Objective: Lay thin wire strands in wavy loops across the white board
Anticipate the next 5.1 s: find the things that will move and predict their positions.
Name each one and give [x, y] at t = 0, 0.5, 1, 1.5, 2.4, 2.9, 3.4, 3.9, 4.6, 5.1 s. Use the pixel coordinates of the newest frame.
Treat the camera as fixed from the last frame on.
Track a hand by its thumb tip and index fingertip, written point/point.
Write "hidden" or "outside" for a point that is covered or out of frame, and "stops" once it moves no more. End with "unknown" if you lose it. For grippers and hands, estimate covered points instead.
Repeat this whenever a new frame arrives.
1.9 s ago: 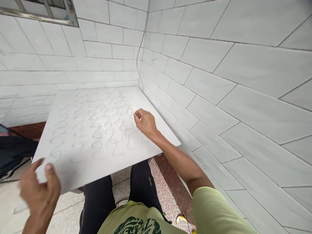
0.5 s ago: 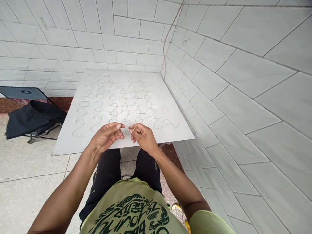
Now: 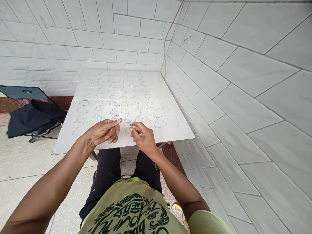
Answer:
thin wire strand: [127, 125] [128, 129] [131, 130] [131, 137] [125, 150] [128, 151] [130, 151] [125, 153] [121, 155] [122, 155]
thin wire strand: [97, 118] [97, 118] [97, 118] [97, 118] [97, 118] [97, 118] [98, 121] [52, 64] hidden hidden
left hand: [122, 121]/[118, 133] [124, 128]/[107, 139] [128, 130]/[113, 142] [128, 137]/[128, 149] [86, 132]/[86, 131] [106, 129]/[105, 129] [108, 128]/[109, 128] [62, 85]/[64, 87] outside outside
right hand: [131, 130]/[129, 128] [132, 134]/[128, 130] [134, 134]/[131, 131] [135, 141]/[131, 137] [134, 150]/[132, 148] [136, 152]/[133, 151] [137, 153]/[135, 151] [134, 152]/[132, 152] [130, 155]/[127, 153] [131, 155]/[128, 154]

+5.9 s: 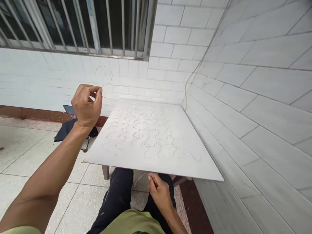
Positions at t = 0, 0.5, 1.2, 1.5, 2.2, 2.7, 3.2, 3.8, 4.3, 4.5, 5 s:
thin wire strand: [141, 175] [148, 178] [149, 178] [148, 179] [143, 180] [143, 180] [140, 182] [136, 181] [140, 184] [141, 183] [142, 180]
thin wire strand: [104, 73] [127, 134] [126, 139] [123, 142] stops
thin wire strand: [107, 145] [107, 145] [107, 145] [107, 145] [107, 145] [107, 145] [108, 144] [99, 120] [107, 138] [109, 139] [112, 141]
left hand: [101, 92]/[101, 93] [133, 140]/[134, 141] [136, 147]/[135, 146] [110, 131]/[109, 130] [109, 131]/[109, 131] [108, 144]/[106, 144] [105, 146]/[105, 146] [95, 121]/[97, 120] [103, 138]/[103, 137] [105, 142]/[105, 141] [109, 149]/[109, 149]
right hand: [150, 179]/[147, 179] [156, 182]/[153, 180] [157, 182]/[154, 180] [156, 183]/[153, 181] [150, 182]/[148, 181] [149, 183]/[146, 182] [147, 184]/[145, 183] [144, 183]/[142, 183] [147, 185]/[145, 185] [148, 186]/[146, 185] [148, 182]/[144, 181]

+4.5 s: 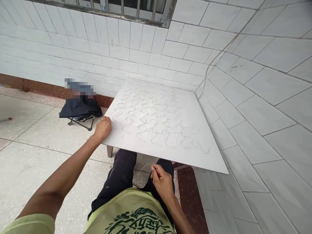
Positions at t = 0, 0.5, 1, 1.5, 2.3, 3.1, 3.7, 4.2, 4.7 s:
thin wire strand: [146, 165] [147, 163] [150, 152] [151, 152] [149, 152] [149, 151] [151, 150] [153, 155] [150, 151]
left hand: [110, 122]/[110, 122] [115, 130]/[114, 130] [149, 153]/[148, 157] [148, 148]/[149, 152] [146, 148]/[146, 152] [144, 148]/[146, 150] [146, 147]/[150, 148] [145, 135]/[149, 145] [146, 151]/[146, 150]
right hand: [153, 169]/[150, 167] [153, 165]/[149, 163] [154, 158]/[150, 154] [154, 159]/[151, 152] [152, 163]/[149, 152] [150, 166]/[150, 151] [150, 164]/[150, 151] [154, 163]/[152, 152] [154, 163]/[152, 153]

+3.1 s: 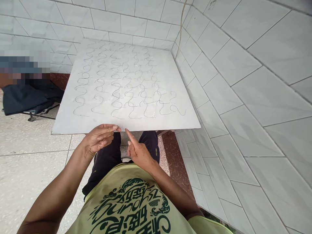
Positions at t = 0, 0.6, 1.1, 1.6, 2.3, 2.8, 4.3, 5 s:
thin wire strand: [123, 131] [126, 129] [130, 132] [125, 130] [126, 132] [124, 131] [125, 135] [126, 136]
left hand: [117, 130]/[120, 131] [119, 127]/[125, 127] [113, 115]/[123, 125] [120, 132]/[119, 130] [125, 126]/[127, 121] [124, 128]/[122, 129] [122, 134]/[123, 135] [122, 132]/[121, 133]
right hand: [129, 145]/[126, 130] [129, 143]/[127, 130] [132, 140]/[129, 130] [132, 141]/[129, 131] [130, 142]/[126, 133] [132, 141]/[127, 135] [135, 145]/[127, 139] [133, 147]/[127, 141]

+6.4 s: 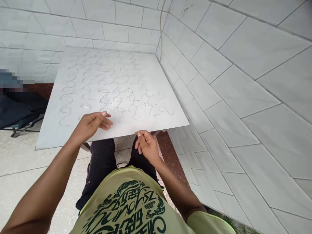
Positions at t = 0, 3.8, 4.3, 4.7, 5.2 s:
thin wire strand: [134, 133] [161, 91] [161, 92] [160, 91] [161, 89]
left hand: [107, 113]/[111, 118] [113, 130]/[113, 131] stops
right hand: [139, 133]/[135, 135] [164, 94]/[164, 92] [166, 92]/[166, 92] [166, 92]/[165, 91] unknown

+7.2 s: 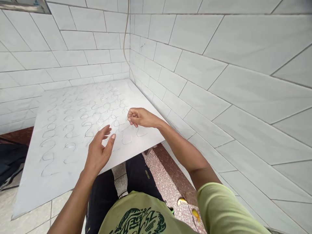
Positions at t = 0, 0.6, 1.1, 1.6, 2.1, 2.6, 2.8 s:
thin wire strand: [127, 119] [111, 141] [111, 148] [109, 147] [108, 149] [106, 144] [108, 147]
left hand: [114, 137]/[110, 127] [111, 142]/[116, 140] [101, 144]/[99, 135] [104, 150]/[107, 148] [104, 155]/[108, 153] [101, 147]/[105, 160] [105, 151]/[97, 166]
right hand: [129, 120]/[131, 121] [115, 138]/[112, 139] [111, 148]/[114, 152] [112, 150]/[118, 155] [111, 149]/[116, 155] [114, 145]/[118, 152] [114, 147]/[117, 153]

